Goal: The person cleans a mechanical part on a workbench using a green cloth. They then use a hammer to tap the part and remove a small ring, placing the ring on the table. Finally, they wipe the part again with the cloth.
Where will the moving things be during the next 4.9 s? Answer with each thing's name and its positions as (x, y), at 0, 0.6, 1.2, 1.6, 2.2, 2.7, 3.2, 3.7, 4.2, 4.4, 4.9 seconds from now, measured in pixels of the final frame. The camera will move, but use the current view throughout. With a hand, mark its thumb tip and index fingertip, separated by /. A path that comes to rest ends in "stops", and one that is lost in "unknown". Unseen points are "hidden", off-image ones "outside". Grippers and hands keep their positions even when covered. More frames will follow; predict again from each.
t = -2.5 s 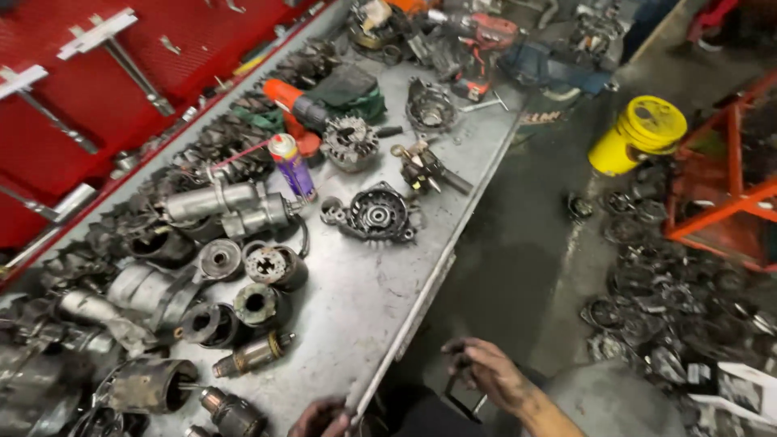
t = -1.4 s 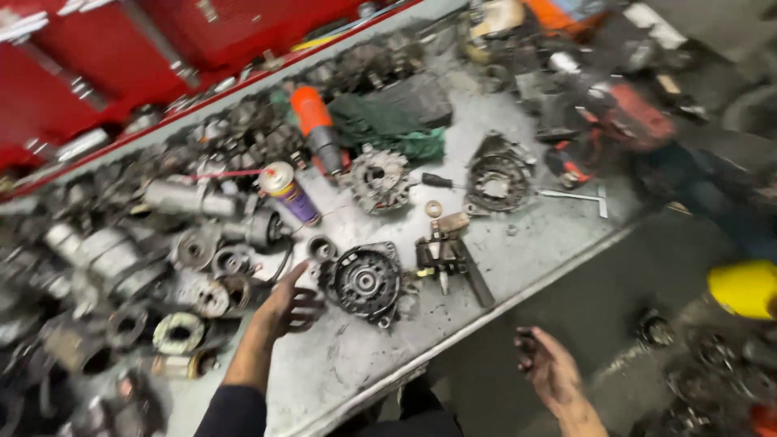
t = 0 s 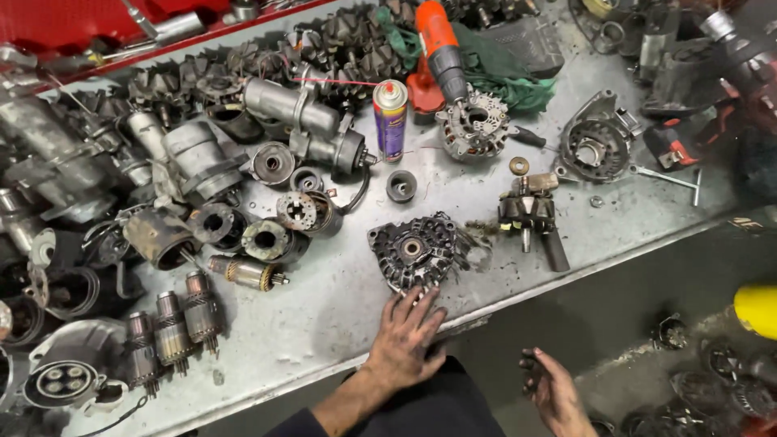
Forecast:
green cloth: (498, 73) (498, 73) (495, 53) (555, 19) (477, 230) (475, 210) (471, 216) (471, 214) (472, 216) (470, 218) (464, 217)
left hand: (442, 354)/(444, 309) (399, 313)/(386, 290) (412, 320)/(389, 307) (391, 306)/(372, 294) (428, 298)/(366, 237) (431, 299)/(369, 237) (438, 288)/(368, 237) stops
right hand: (541, 354)/(527, 355) (550, 326)/(540, 328) (553, 74)/(560, 73) (654, 37)/(639, 36) (474, 244)/(486, 221) (406, 240)/(399, 218) (406, 241)/(406, 232) (421, 250)/(413, 238) (413, 251)/(394, 229) (420, 252)/(402, 233) (401, 237)/(398, 225)

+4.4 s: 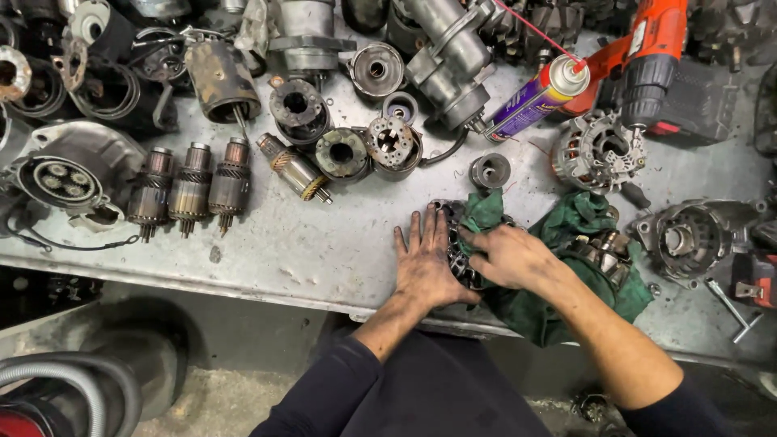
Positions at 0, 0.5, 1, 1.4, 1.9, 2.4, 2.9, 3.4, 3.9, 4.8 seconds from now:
green cloth: (568, 267) (559, 262) (556, 258) (552, 259) (554, 258) (550, 255) (551, 252) (551, 252) (561, 256) (562, 255)
right hand: (477, 260)/(466, 228) (467, 234)/(469, 219) (472, 248)/(465, 224) (478, 255)/(464, 226) (468, 228)/(474, 217) (463, 229)/(468, 214) (463, 227)/(471, 214) (472, 255)/(480, 244) (470, 248)/(478, 237) (473, 248)/(479, 238)

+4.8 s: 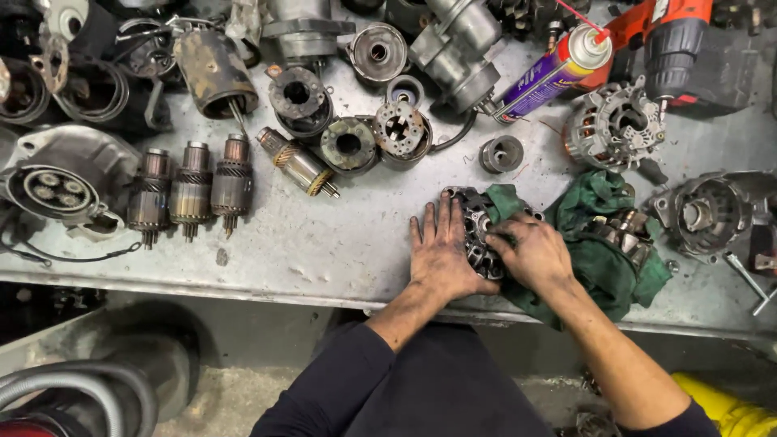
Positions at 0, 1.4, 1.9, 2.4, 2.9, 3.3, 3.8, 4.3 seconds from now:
black ribbed alternator housing: (483, 229) (490, 232) (491, 235) (490, 238) (493, 235) (496, 237) (499, 241) (496, 235)
green cloth: (588, 246) (596, 258) (586, 261) (588, 264) (593, 263) (597, 264) (584, 268) outside
right hand: (486, 238)/(491, 228) (506, 233)/(518, 225) (527, 238)/(542, 231) (497, 216)/(509, 208) (499, 218)/(513, 213) (505, 217)/(518, 212) (615, 294)/(636, 274) outside

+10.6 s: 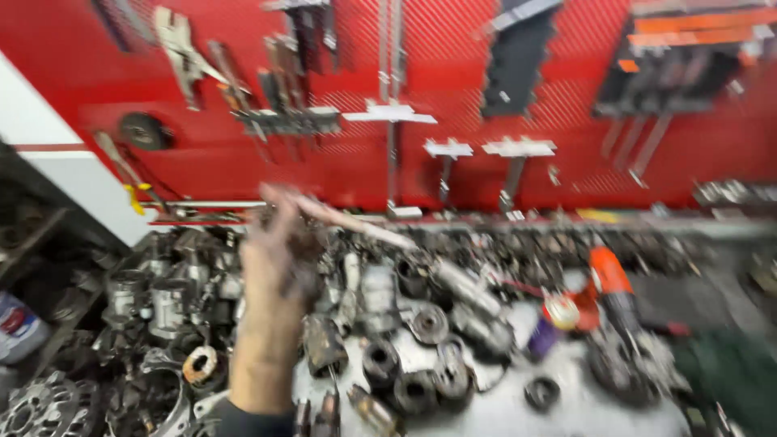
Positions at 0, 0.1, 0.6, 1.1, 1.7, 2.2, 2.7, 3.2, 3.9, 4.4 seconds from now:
brown-handled screwdriver: (340, 218) (399, 291) outside outside outside outside outside outside outside outside
left hand: (281, 196)/(283, 193) (358, 267)/(357, 255) (552, 412)/(545, 398) outside/(658, 425) outside outside outside outside outside outside

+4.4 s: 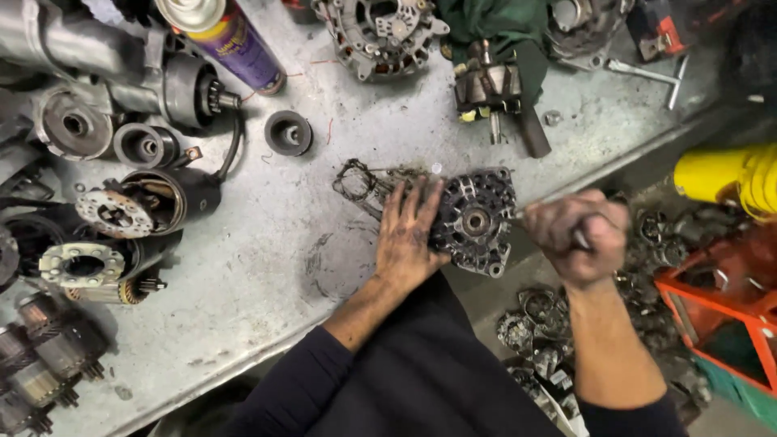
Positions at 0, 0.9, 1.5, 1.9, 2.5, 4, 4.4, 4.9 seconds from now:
brown-handled screwdriver: (552, 226) (565, 234) (528, 251) (509, 228) (529, 200) (540, 219) (542, 204) (541, 187)
left hand: (451, 262)/(437, 179) (449, 262)/(425, 198) (450, 250)/(425, 201) (448, 250)/(423, 201) (447, 249)/(424, 202) (451, 250)/(424, 197) stops
right hand: (608, 215)/(573, 244) (593, 226)/(577, 221) (569, 238)/(554, 246) (534, 210)/(507, 215) (539, 184)/(558, 170) (637, 179)/(584, 202) (621, 166)/(588, 192) (582, 153)/(552, 165)

